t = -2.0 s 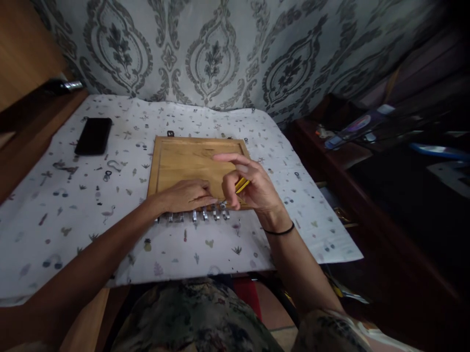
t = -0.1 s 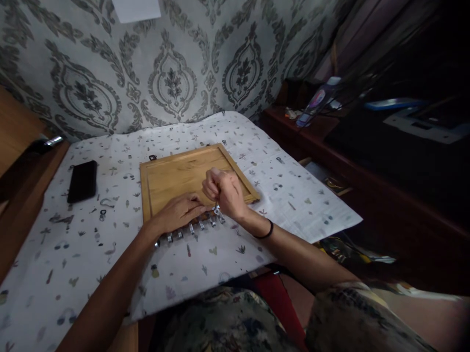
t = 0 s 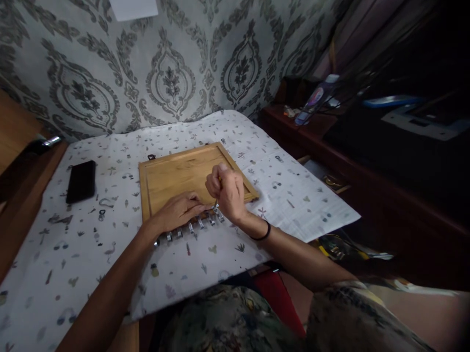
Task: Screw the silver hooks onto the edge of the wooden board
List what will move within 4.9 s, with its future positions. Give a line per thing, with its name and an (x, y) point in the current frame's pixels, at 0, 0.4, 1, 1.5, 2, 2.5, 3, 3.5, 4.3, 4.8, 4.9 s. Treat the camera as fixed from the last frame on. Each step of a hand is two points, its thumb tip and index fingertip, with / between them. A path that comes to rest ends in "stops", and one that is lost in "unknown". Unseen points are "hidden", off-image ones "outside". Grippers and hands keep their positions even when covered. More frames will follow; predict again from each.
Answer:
yellow-handled screwdriver: (219, 195) (218, 188) (213, 186) (219, 186) (221, 190) (220, 187) (219, 191) (219, 192) (220, 197) (218, 194) (217, 195)
right hand: (219, 157)/(221, 189) (209, 165)/(202, 186) (199, 176)/(200, 196) (213, 156)/(199, 187) (206, 176)/(209, 191) (216, 161)/(206, 173) (206, 170)/(224, 191) (221, 154)/(227, 186) (220, 159)/(230, 190) (221, 169)/(212, 183) (221, 174)/(213, 185)

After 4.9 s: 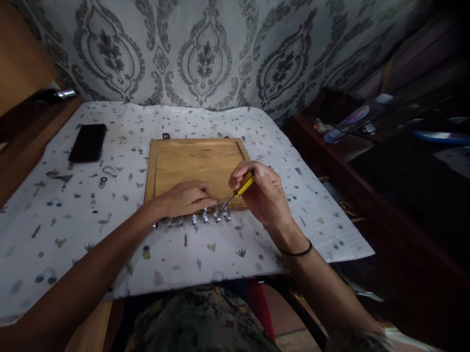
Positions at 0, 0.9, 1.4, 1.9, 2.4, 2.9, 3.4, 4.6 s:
right hand: (256, 165)/(237, 177) (254, 160)/(235, 186) (231, 170)/(211, 157) (243, 163)/(237, 167) (226, 167)/(212, 172) (253, 160)/(243, 164) (248, 157)/(240, 159) (247, 145)/(251, 187)

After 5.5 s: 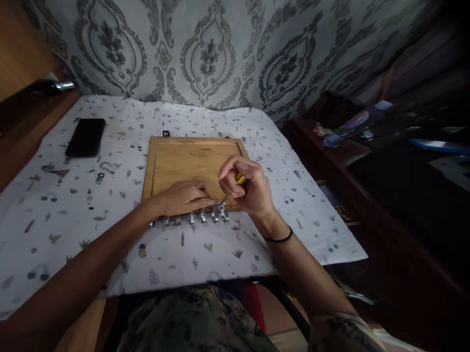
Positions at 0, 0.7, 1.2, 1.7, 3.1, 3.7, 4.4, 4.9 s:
yellow-handled screwdriver: (236, 186) (242, 184) (239, 188) (236, 191) (250, 186) (247, 191) (254, 192) (240, 185)
left hand: (214, 201)/(210, 208) (214, 179)/(211, 186) (254, 169)/(259, 175) (254, 170)/(260, 173) (288, 156)/(265, 176) (285, 156)/(268, 167) (309, 170)/(288, 177) (271, 144)/(258, 158)
right hand: (232, 163)/(222, 177) (265, 147)/(231, 150) (274, 149)/(237, 142) (216, 217)/(224, 220) (225, 213)/(229, 224) stops

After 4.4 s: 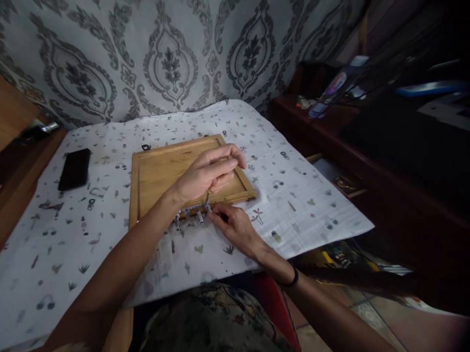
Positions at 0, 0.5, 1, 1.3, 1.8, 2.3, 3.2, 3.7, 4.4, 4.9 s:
left hand: (250, 158)/(241, 168) (220, 139)/(215, 155) (239, 144)/(231, 167) (242, 148)/(229, 168) (239, 145)/(231, 167) (231, 147)/(224, 162) (233, 150)/(224, 158) (246, 159)/(237, 170) (244, 152)/(232, 165) (232, 144)/(225, 164)

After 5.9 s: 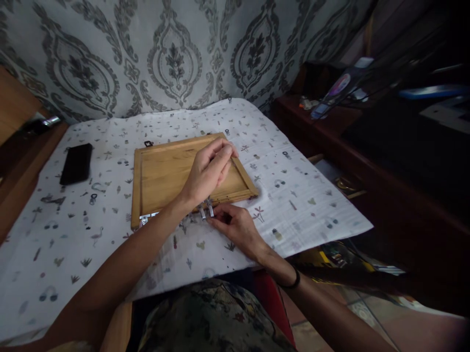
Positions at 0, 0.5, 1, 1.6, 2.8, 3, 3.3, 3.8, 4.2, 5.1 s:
left hand: (239, 143)/(232, 158) (240, 142)/(233, 157) (246, 164)/(244, 169) (234, 141)/(225, 161) (220, 150)/(218, 158) (221, 151)/(219, 159) (224, 154)/(222, 162) (238, 156)/(234, 163) (239, 146)/(232, 163) (253, 149)/(242, 163)

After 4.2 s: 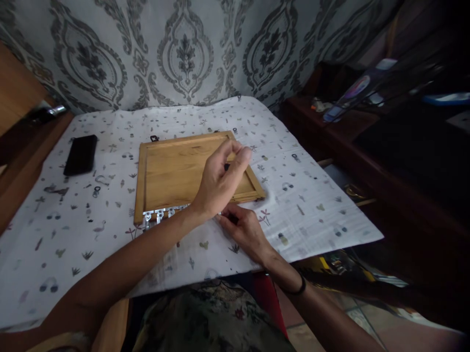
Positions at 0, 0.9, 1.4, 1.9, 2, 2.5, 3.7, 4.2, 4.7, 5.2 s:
yellow-handled screwdriver: (225, 178) (225, 181) (224, 185) (223, 189) (224, 185) (222, 187) (221, 188) (223, 189) (222, 191) (218, 185)
left hand: (255, 145)/(244, 163) (272, 149)/(256, 163) (249, 148)/(244, 160) (268, 153)/(259, 169) (260, 149)/(251, 164) (260, 141)/(252, 160) (264, 147)/(253, 162) (264, 155)/(250, 166) (262, 167)/(259, 173) (249, 163)/(246, 165)

